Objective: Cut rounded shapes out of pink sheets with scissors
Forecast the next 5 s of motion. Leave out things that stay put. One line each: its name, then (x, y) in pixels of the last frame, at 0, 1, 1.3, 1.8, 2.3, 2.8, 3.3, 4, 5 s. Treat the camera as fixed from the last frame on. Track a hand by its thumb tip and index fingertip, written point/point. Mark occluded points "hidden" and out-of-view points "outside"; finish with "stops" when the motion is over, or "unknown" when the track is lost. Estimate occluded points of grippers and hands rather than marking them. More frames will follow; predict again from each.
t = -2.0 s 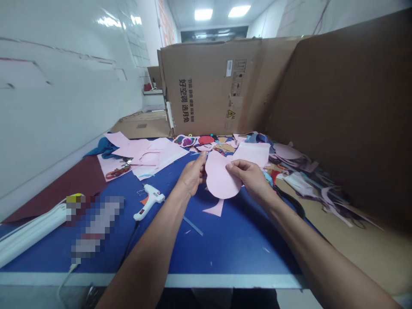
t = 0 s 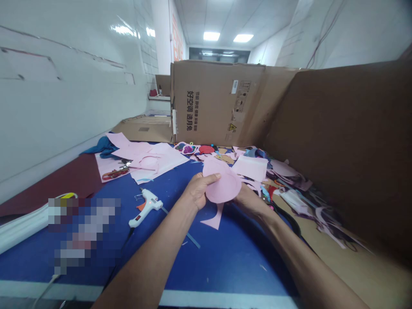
pink gourd-shaped sheet: (221, 180) (216, 177) (215, 177) (212, 178) (211, 178) (212, 178) (212, 178) stops
left hand: (223, 175)/(221, 171) (218, 168)/(216, 165) (216, 168)/(214, 165) (216, 171)/(213, 167) (215, 172)/(212, 168) (215, 172)/(212, 167) stops

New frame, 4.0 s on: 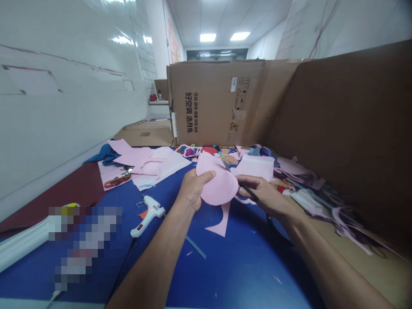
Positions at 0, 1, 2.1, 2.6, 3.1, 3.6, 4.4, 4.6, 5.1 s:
pink gourd-shaped sheet: (216, 180) (217, 180) (216, 179) (216, 179) (216, 179) (220, 183) (222, 193) (223, 194) (225, 198)
left hand: (219, 173)/(215, 169) (219, 172)/(214, 170) (218, 172)/(213, 169) (217, 172)/(212, 170) (217, 171)/(211, 170) (222, 178)/(220, 173) (229, 189)/(227, 183) (230, 191)/(228, 185) (233, 195)/(230, 189)
right hand: (236, 191)/(226, 181) (232, 188)/(226, 180) (228, 190)/(224, 183) (228, 189)/(223, 182) (229, 188)/(223, 180) (234, 185)/(228, 176) (242, 189)/(233, 181) (245, 187)/(236, 182) (245, 190)/(235, 182)

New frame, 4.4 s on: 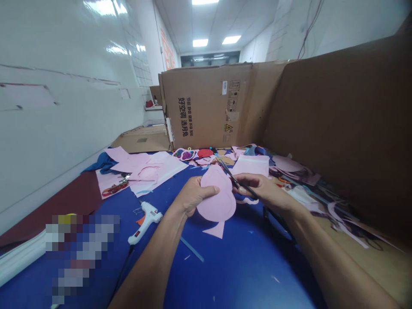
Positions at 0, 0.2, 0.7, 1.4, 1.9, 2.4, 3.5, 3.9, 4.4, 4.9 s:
pink gourd-shaped sheet: (216, 195) (218, 196) (220, 200) (220, 203) stops
left hand: (223, 191)/(221, 185) (224, 192)/(223, 187) (227, 197)/(225, 191) (227, 200)/(225, 194) stops

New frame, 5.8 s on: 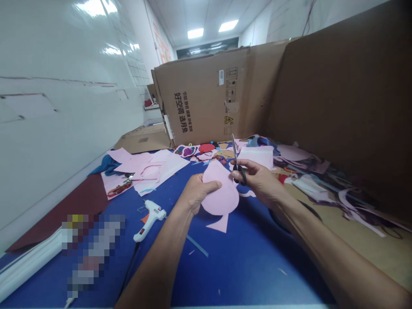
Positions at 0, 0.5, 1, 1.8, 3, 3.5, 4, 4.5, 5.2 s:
pink gourd-shaped sheet: (220, 189) (225, 192) (223, 193) (219, 200) (216, 205) stops
black-handled scissors: (236, 163) (236, 164) (234, 165) (230, 170) (229, 184) stops
left hand: (224, 185)/(223, 180) (229, 188)/(226, 183) (223, 174)/(217, 176) (219, 175)/(213, 178) (222, 185)/(219, 181) stops
right hand: (231, 175)/(231, 164) (229, 177)/(231, 165) (227, 180)/(230, 167) (226, 183)/(226, 172) (236, 195)/(225, 185) stops

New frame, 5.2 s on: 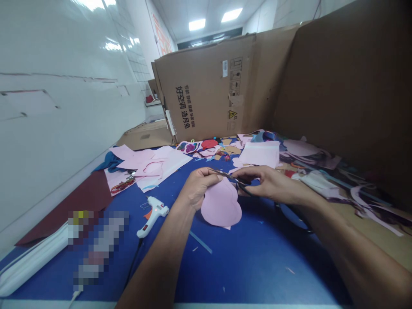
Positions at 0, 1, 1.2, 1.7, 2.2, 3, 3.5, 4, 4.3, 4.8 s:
pink gourd-shaped sheet: (221, 202) (226, 205) (227, 207) (230, 206) (230, 205) (229, 204) (229, 203) (229, 202) stops
right hand: (239, 189)/(227, 179) (239, 188)/(226, 178) (238, 188)/(226, 178) (237, 187)/(225, 177) (233, 186)/(223, 177) (231, 186)/(222, 175) (230, 187)/(221, 177) (227, 187)/(220, 177) (229, 184)/(222, 176) (237, 182)/(225, 173)

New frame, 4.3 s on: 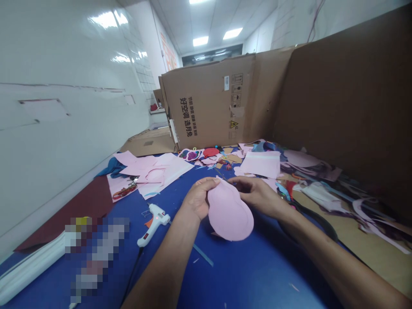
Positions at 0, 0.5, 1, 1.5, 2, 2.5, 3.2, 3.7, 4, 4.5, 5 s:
pink gourd-shaped sheet: (229, 210) (228, 212) (228, 214) (226, 213) (227, 214) (227, 212) (226, 217) (227, 226) (228, 226) (226, 217) (229, 200)
black-handled scissors: (232, 182) (233, 180) (231, 183) (233, 187) (234, 187) (238, 180) (252, 173) (243, 179) (243, 179) (250, 178) (251, 175)
left hand: (223, 182)/(217, 182) (224, 181)/(218, 182) (226, 183)/(220, 181) (227, 185)/(222, 184) (227, 185)/(221, 184) (226, 184)/(221, 184) (234, 189)/(229, 190) (242, 201)/(239, 204) (242, 203)/(240, 205) (233, 210)/(233, 210) (231, 189)/(227, 183)
right hand: (231, 194)/(224, 185) (239, 192)/(227, 182) (240, 196)/(226, 184) (242, 197)/(227, 187) (239, 196)/(226, 186) (236, 188)/(230, 178) (240, 183)/(250, 175) (243, 196)/(244, 188) (246, 197)/(245, 188) (248, 195)/(250, 185) (251, 190)/(251, 182)

